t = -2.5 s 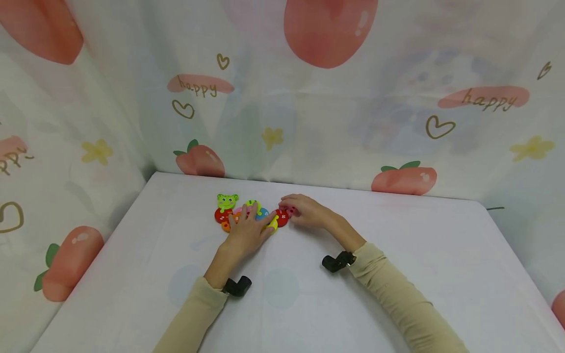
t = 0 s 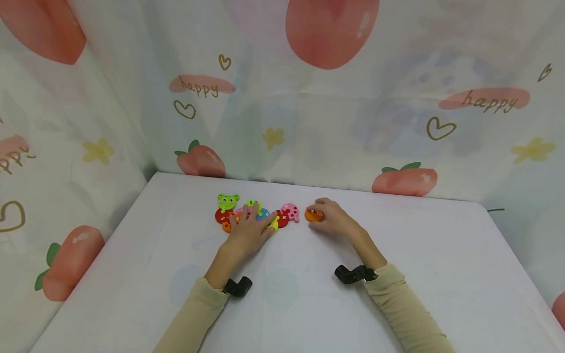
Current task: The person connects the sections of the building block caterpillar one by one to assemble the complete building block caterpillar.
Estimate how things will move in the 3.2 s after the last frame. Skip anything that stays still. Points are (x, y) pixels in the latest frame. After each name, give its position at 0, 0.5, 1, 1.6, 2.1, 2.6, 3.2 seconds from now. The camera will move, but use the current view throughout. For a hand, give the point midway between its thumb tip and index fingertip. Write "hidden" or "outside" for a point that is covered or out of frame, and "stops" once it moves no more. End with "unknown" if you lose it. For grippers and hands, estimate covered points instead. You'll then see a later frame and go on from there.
orange caterpillar tail block: (313, 214) (299, 217) (297, 221) (297, 222) (298, 223) (297, 223) hidden
left hand: (285, 221) (285, 221) (285, 221) (286, 222) (266, 215) (245, 215) unknown
right hand: (319, 217) (305, 219) (305, 225) stops

